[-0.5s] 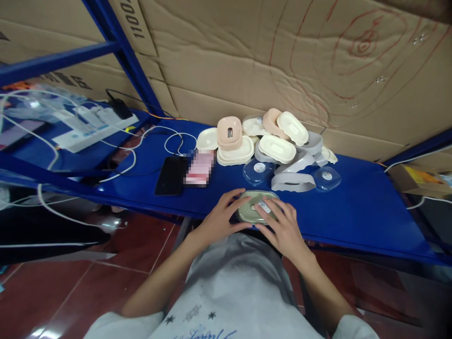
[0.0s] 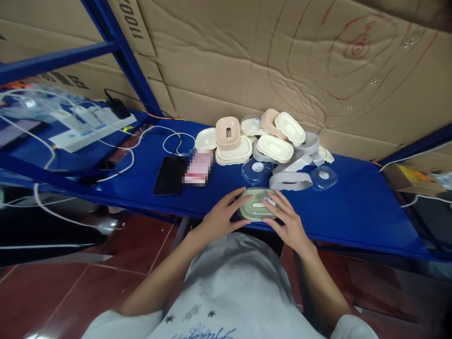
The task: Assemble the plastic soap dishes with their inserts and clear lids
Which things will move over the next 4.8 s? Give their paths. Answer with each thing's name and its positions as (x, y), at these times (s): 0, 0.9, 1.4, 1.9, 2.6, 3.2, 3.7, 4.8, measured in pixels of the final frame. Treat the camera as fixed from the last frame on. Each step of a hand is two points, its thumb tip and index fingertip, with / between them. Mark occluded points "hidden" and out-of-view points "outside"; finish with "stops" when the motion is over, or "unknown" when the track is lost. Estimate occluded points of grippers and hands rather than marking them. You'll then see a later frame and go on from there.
green soap dish: (258, 204) (256, 208) (256, 208) (332, 213) (354, 202) stops
clear plastic lid: (260, 202) (257, 207) (258, 207) (333, 212) (355, 200) stops
gray slotted soap dish insert: (290, 181) (290, 181) (290, 181) (290, 181) (288, 199) (243, 199) (243, 200) (255, 204)
cream soap dish base: (275, 148) (275, 148) (275, 148) (275, 148) (275, 148) (275, 148) (273, 147) (254, 205)
gray slotted soap dish insert: (292, 165) (292, 165) (292, 165) (292, 165) (292, 165) (286, 181) (300, 184) (300, 184)
left hand: (249, 221)/(252, 197) (248, 224)/(250, 200) (249, 224)/(251, 200) (269, 208)/(274, 183) (270, 205)/(284, 192) (234, 215)/(242, 207) (231, 214)/(239, 205) (246, 223)/(252, 212)
right hand: (265, 219)/(262, 201) (262, 227)/(252, 213) (261, 226)/(252, 211) (332, 230)/(332, 214) (302, 207)/(298, 197) (288, 198)/(283, 189) (280, 164)/(278, 156) (266, 224)/(259, 213)

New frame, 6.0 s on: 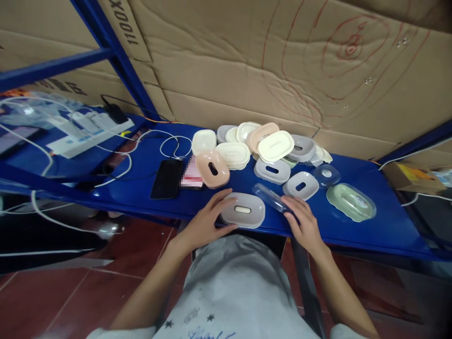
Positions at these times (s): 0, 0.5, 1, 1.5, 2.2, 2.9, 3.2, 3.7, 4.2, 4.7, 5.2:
gray slotted soap dish insert: (242, 210) (246, 209) (294, 194) (366, 181) stops
clear plastic lid: (271, 198) (247, 207) (296, 192) (367, 179) stops
pink slotted soap dish insert: (213, 169) (213, 169) (213, 169) (228, 177) (224, 185) (258, 199) (254, 203) (248, 203) stops
cream soap dish base: (276, 145) (276, 145) (276, 145) (276, 145) (268, 192) (258, 212) (254, 204) (248, 204) stops
clear plastic lid: (326, 175) (326, 175) (326, 175) (326, 175) (326, 175) (326, 175) (326, 175) (326, 175) (325, 171) (321, 169) (311, 175)
left hand: (234, 224)/(237, 201) (239, 225)/(240, 201) (228, 214)/(231, 191) (230, 206)/(231, 193) (219, 200)/(220, 194) (249, 214)/(254, 207) (245, 216)/(249, 211) (241, 217)/(241, 209) (242, 216)/(240, 212) (242, 216)/(242, 211) (242, 218)/(241, 199)
right hand: (282, 215)/(276, 200) (258, 229)/(249, 216) (303, 212)/(311, 198) (365, 182)/(375, 183) (279, 212)/(272, 202) (270, 219)/(269, 203) (270, 221)/(260, 208) (316, 199)/(304, 186) (317, 173)/(325, 167) (313, 172)/(328, 168) (319, 187)/(323, 173)

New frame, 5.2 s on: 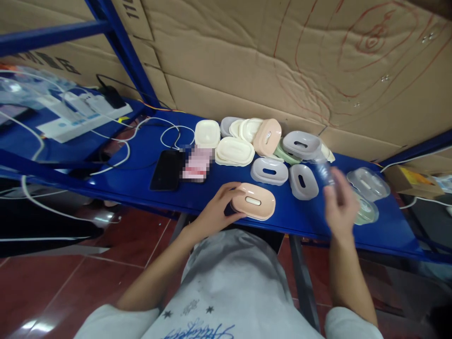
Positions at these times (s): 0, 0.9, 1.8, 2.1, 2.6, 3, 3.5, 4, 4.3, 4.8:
pink slotted soap dish insert: (253, 201) (250, 202) (251, 203) (251, 205) (324, 189) (321, 176) (323, 174) (319, 174) (319, 176) (322, 182)
clear plastic lid: (323, 175) (252, 200) (253, 202) (254, 204) (326, 188) (322, 175) (323, 173) (320, 173) (320, 174) (324, 179)
gray slotted soap dish insert: (269, 171) (269, 171) (269, 171) (269, 171) (269, 171) (257, 189) (240, 187) (239, 188) (240, 188) (234, 185)
left hand: (244, 214)/(245, 195) (244, 216)/(246, 191) (245, 218)/(244, 192) (245, 217)/(246, 192) (253, 210)/(261, 189) (247, 200)/(252, 196) (233, 199)/(237, 195) (234, 201)/(239, 196) (234, 201)/(239, 196) (227, 199)/(228, 193)
right hand: (324, 187)/(329, 173) (258, 221)/(248, 205) (256, 221)/(245, 205) (252, 223)/(246, 206) (319, 201)/(331, 183) (315, 179)/(326, 167) (319, 177)/(330, 168) (316, 179)/(327, 168) (317, 182)/(323, 170) (274, 170)/(268, 159)

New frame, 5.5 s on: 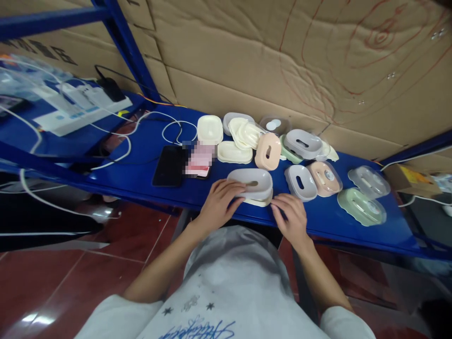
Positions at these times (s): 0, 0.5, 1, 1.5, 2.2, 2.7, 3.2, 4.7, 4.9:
gray slotted soap dish insert: (250, 184) (254, 187) (255, 189) (255, 192) (252, 193) (249, 193) (252, 192) (389, 213) (385, 206)
cream soap dish base: (257, 201) (254, 198) (254, 190) (255, 192) hidden hidden hidden hidden hidden
clear plastic lid: (274, 125) (274, 125) (274, 125) (274, 125) (256, 191) (252, 191) (255, 190) (391, 212) (387, 205)
left hand: (243, 197)/(246, 191) (246, 200)/(253, 191) (245, 203)/(253, 195) (246, 203)/(250, 198) (247, 206)/(243, 169) (246, 206)/(245, 173) (245, 205)/(246, 176) (245, 201)/(250, 193) (248, 200)/(254, 188)
right hand: (272, 206)/(267, 197) (263, 205)/(258, 192) (282, 197)/(286, 181) (279, 159)/(278, 142) (260, 204)/(261, 177) (252, 208)/(245, 189) (255, 207)/(250, 187) (401, 216)/(400, 204) (395, 208)/(406, 196)

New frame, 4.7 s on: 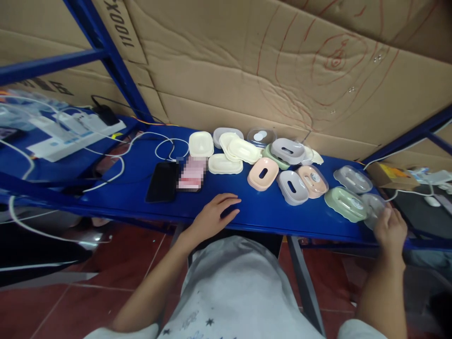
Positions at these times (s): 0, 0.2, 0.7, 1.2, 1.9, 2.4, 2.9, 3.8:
gray slotted soap dish insert: (374, 209) (367, 203) (374, 206) stops
clear plastic lid: (375, 208) (368, 202) (375, 205) stops
pink slotted soap dish insert: (263, 173) (263, 173) (253, 178) (247, 200) (248, 197) (243, 196) stops
cream soap dish base: (225, 164) (225, 164) (225, 164) (225, 164) (245, 210) (243, 197) (243, 197) hidden
clear plastic lid: (261, 137) (261, 137) (261, 137) (261, 137) (261, 137) (261, 137) (259, 137) (246, 196)
left hand: (237, 211)/(242, 202) (240, 210)/(245, 197) (248, 194)/(249, 186) (239, 195)/(238, 185) (234, 212)/(242, 197) (234, 210)/(239, 200) (233, 210)/(239, 201) (238, 212)/(235, 186)
right hand: (384, 211)/(383, 200) (376, 204)/(384, 192) (286, 199)/(282, 187) (264, 216)/(261, 198) (261, 218)/(253, 206) (253, 215)/(244, 204) (260, 135)/(262, 128) (252, 213)/(242, 200)

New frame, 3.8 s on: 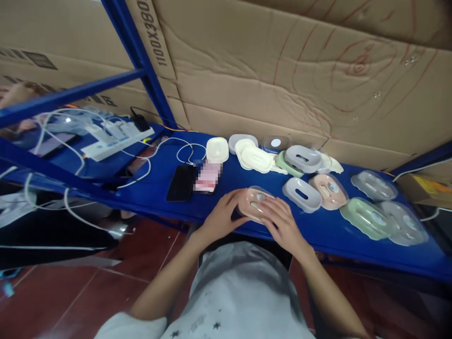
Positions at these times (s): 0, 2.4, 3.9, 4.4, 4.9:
pink slotted soap dish insert: (256, 204) (349, 187) stops
clear plastic lid: (258, 202) (350, 185) stops
gray slotted soap dish insert: (304, 158) (304, 158) (247, 189) (271, 194) (261, 198)
cream soap dish base: (258, 159) (258, 159) (246, 206) (247, 199) (247, 206)
left hand: (249, 217)/(248, 191) (246, 213)/(249, 206) (240, 207)/(243, 187) (243, 210)/(245, 207) (244, 213)/(244, 202)

